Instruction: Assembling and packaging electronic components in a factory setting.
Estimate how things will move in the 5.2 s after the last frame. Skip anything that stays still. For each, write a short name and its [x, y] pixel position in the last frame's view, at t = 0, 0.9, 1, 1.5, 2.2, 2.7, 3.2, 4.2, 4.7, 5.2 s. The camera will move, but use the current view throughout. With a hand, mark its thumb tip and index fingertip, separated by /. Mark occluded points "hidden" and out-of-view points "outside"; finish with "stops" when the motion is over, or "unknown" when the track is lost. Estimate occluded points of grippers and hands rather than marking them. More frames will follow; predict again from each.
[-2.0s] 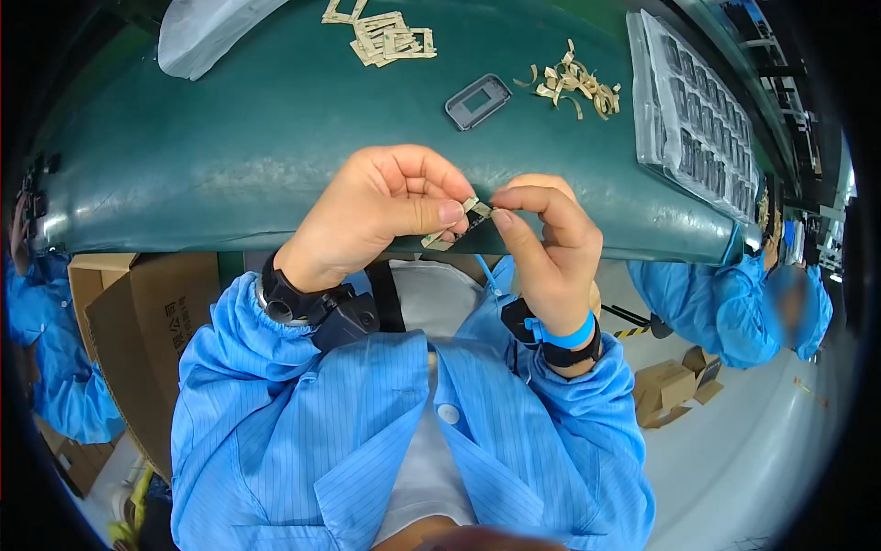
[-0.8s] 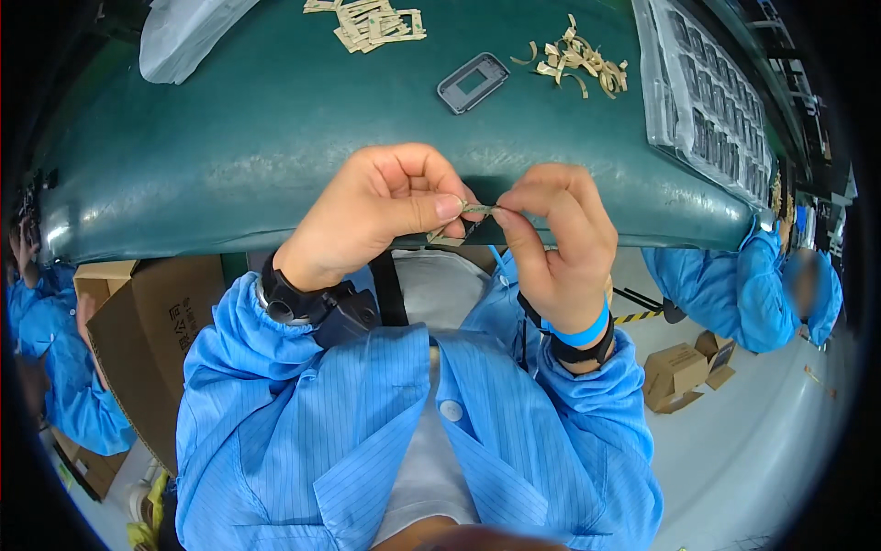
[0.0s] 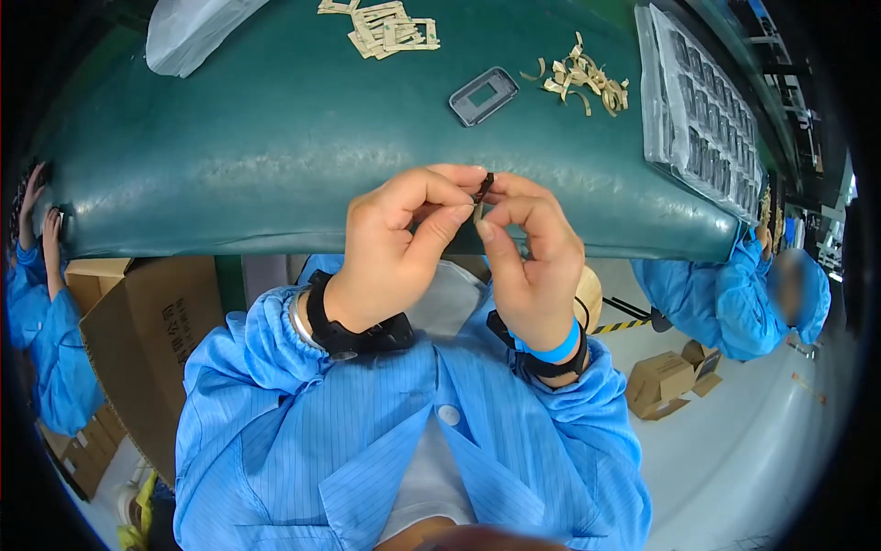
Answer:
thin black adhesive frame with tan backing: [478, 204] [478, 178] [484, 175] [484, 180] [486, 191] [501, 188] [498, 192] [509, 174] [486, 185] [486, 183]
left hand: [457, 209]/[464, 201] [451, 138]/[463, 150] [452, 141]/[464, 154] [448, 174]/[452, 188] [458, 184]/[457, 197] [471, 177]/[469, 191] [477, 181]/[472, 193] [470, 175]/[477, 171] [478, 186]/[486, 154] [468, 166]/[475, 158]
right hand: [491, 218]/[505, 210] [506, 167]/[499, 162] [509, 165]/[502, 161] [517, 194]/[530, 171] [488, 205]/[492, 209] [504, 208]/[511, 206] [499, 216]/[502, 216] [509, 200]/[507, 200] [490, 216]/[495, 204] [539, 189]/[559, 162]

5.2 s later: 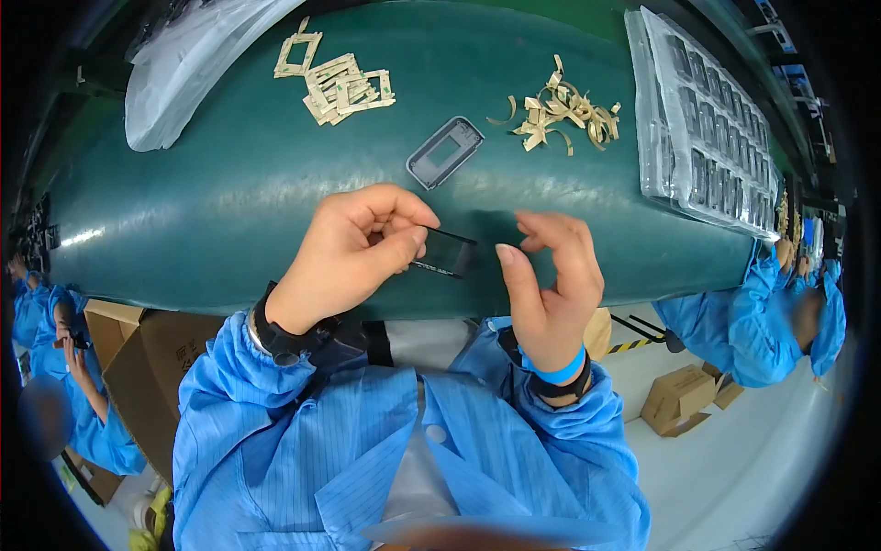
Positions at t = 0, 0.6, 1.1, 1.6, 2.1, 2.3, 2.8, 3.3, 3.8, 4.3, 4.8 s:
thin black adhesive frame with tan backing: [443, 252] [451, 275] [510, 289] [560, 286] [519, 302] [482, 310] [433, 295] [417, 284] [426, 278] [442, 259] [449, 289]
dark gray plastic housing with window: [445, 153] [445, 153] [445, 153] [443, 167] [436, 253] [435, 275] [412, 287] [406, 279] [415, 279] [427, 257] [427, 291]
left hand: [423, 236]/[432, 225] [435, 263]/[453, 233] [416, 200]/[444, 139] [417, 150]/[443, 136] [404, 271]/[427, 223] [401, 285]/[427, 245] [410, 326]/[425, 260] [399, 304]/[406, 257] [400, 311]/[408, 251] [395, 266]/[415, 222] [407, 313]/[422, 254]
right hand: [501, 254]/[520, 225] [472, 265]/[481, 257] [538, 283]/[547, 280] [576, 278]/[580, 276] [540, 288]/[544, 284] [504, 293]/[507, 288] [449, 279]/[448, 271] [433, 328]/[446, 266] [443, 309]/[453, 278] [461, 286]/[476, 256] [461, 315]/[480, 282]

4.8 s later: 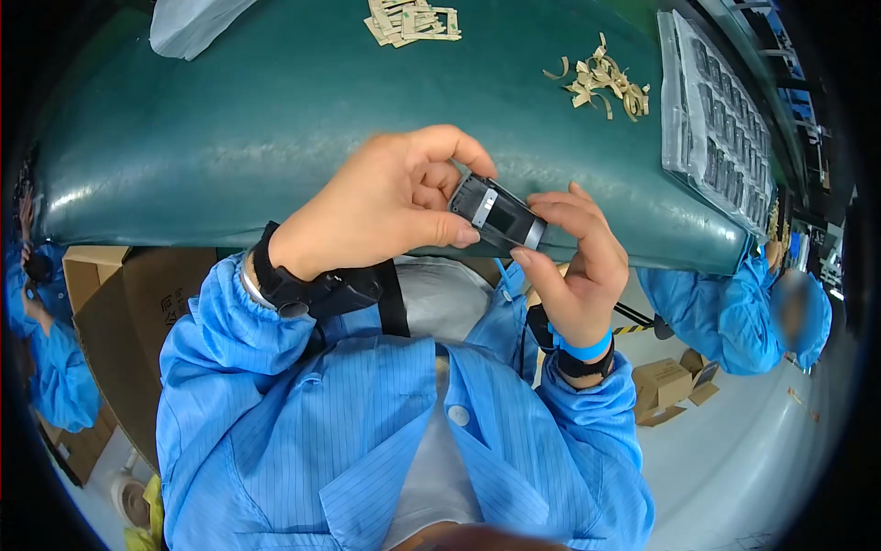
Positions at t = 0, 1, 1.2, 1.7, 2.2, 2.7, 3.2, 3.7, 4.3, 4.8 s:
thin black adhesive frame with tan backing: [508, 220] [527, 258] [551, 263] [519, 253] [523, 254] [520, 262] [524, 264] [525, 262] [514, 266] [512, 267]
dark gray plastic housing with window: [494, 215] [515, 255] [517, 245] [514, 246] [518, 249] [514, 256] [517, 259] [517, 258] [507, 260] [506, 263]
left hand: [468, 239]/[489, 178] [488, 239]/[513, 199] [489, 234]/[510, 195] [484, 231]/[508, 197] [485, 234]/[506, 206] [492, 237]/[500, 217] [493, 232]/[501, 217] [492, 257]/[512, 221] [474, 260]/[514, 225] [455, 273]/[525, 228]
right hand: [516, 249]/[543, 214] [534, 284]/[567, 252] [548, 290]/[583, 258] [527, 282]/[557, 247] [528, 279]/[560, 247] [526, 285]/[556, 250] [529, 290]/[555, 252] [534, 286]/[559, 249] [523, 292]/[546, 255] [526, 298]/[551, 256]

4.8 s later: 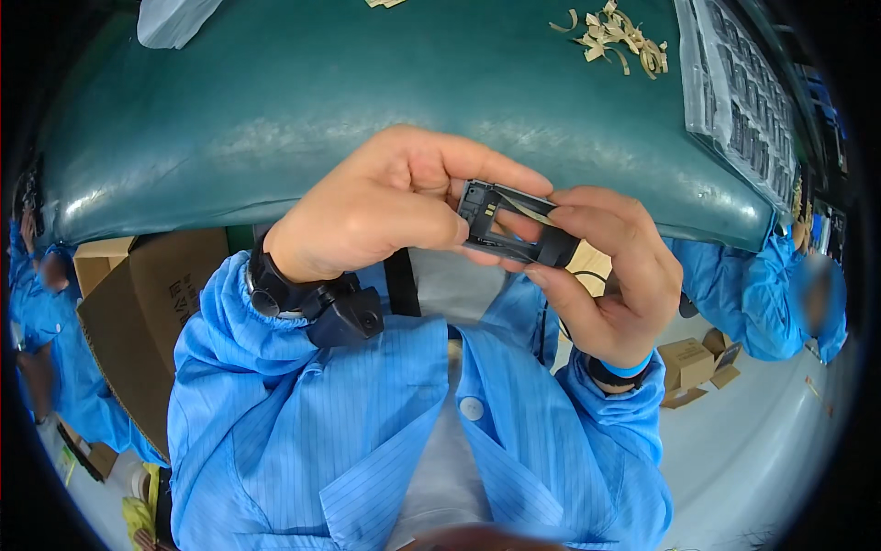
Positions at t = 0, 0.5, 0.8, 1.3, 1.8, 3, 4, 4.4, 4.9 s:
thin black adhesive frame with tan backing: [523, 229] [527, 239] [532, 241] [535, 244] [538, 243] [546, 223] [542, 215] [537, 215] [527, 215]
dark gray plastic housing with window: [516, 225] [519, 236] [524, 239] [528, 241] [530, 240] [539, 220] [533, 213] [530, 213] [518, 213]
left hand: [457, 236]/[537, 185] [454, 246]/[538, 202] [462, 246]/[541, 208] [482, 248]/[540, 209] [483, 246]/[540, 208] [505, 219]/[542, 190] [497, 215]/[528, 180] [495, 220]/[531, 183] [483, 219]/[522, 185]
right hand: [541, 265]/[567, 216] [544, 268]/[569, 224] [550, 266]/[577, 226] [555, 264]/[582, 226] [563, 260]/[585, 226] [569, 262]/[593, 216] [593, 203]/[603, 196] [591, 200]/[601, 203] [582, 204]/[592, 201]

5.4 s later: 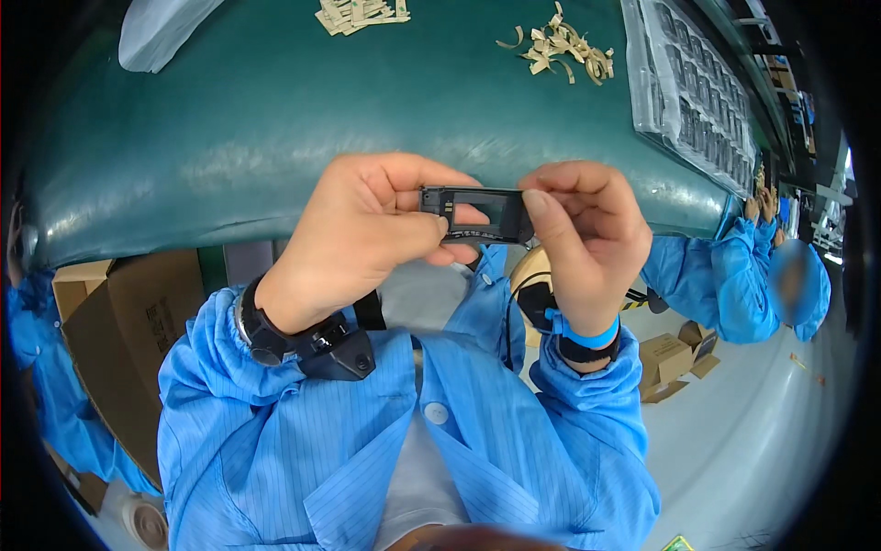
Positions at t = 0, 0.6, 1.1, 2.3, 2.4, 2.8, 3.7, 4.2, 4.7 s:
left hand: [439, 224]/[471, 187] [448, 215]/[474, 181] [457, 215]/[477, 186] [464, 189]/[471, 179] [464, 189]/[470, 181] [454, 189]/[462, 181] [464, 186]/[471, 177] [470, 186]/[473, 179] [466, 184]/[474, 159]
right hand: [535, 196]/[551, 186] [541, 202]/[521, 181] [543, 203]/[524, 213] [513, 208]/[507, 215] [512, 208]/[506, 215] [510, 205]/[504, 212] [503, 206]/[503, 213] [505, 208]/[505, 215] [506, 204]/[499, 211]

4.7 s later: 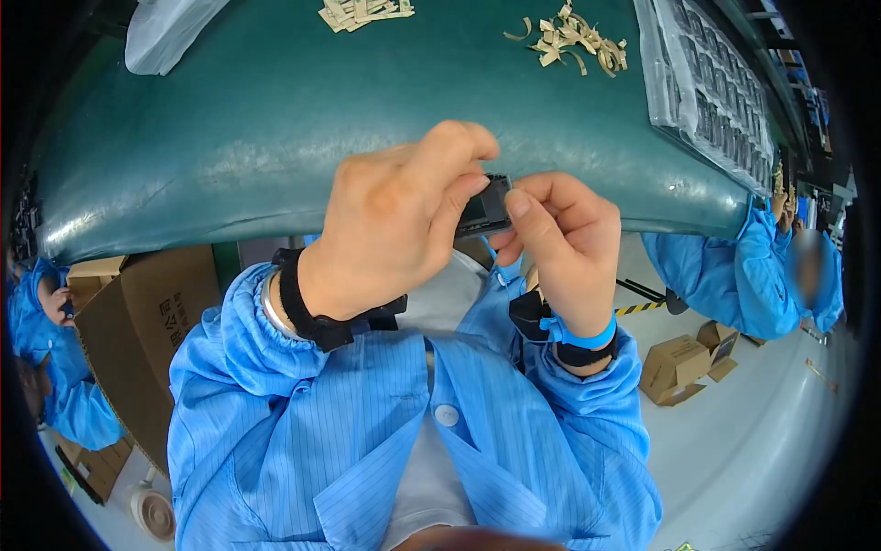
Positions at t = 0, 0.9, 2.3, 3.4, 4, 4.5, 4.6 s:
thin black adhesive frame with tan backing: [483, 205] [466, 193] [480, 182] [476, 182] [488, 173] [535, 152] [541, 146]
dark gray plastic housing with window: [478, 205] [463, 193] [480, 182] [476, 182] [486, 173] [532, 149] [538, 143]
left hand: [472, 178]/[479, 152] [437, 183]/[459, 160] [454, 163]/[469, 136] [450, 166]/[452, 106] [444, 148]/[462, 45] [487, 121]/[551, 25] [492, 115]/[560, 27]
right hand: [514, 199]/[507, 206] [517, 159]/[494, 171] [518, 167]/[505, 164] [511, 173]/[502, 169] [557, 154]/[561, 111] [579, 122]/[578, 80] [587, 117]/[589, 77]

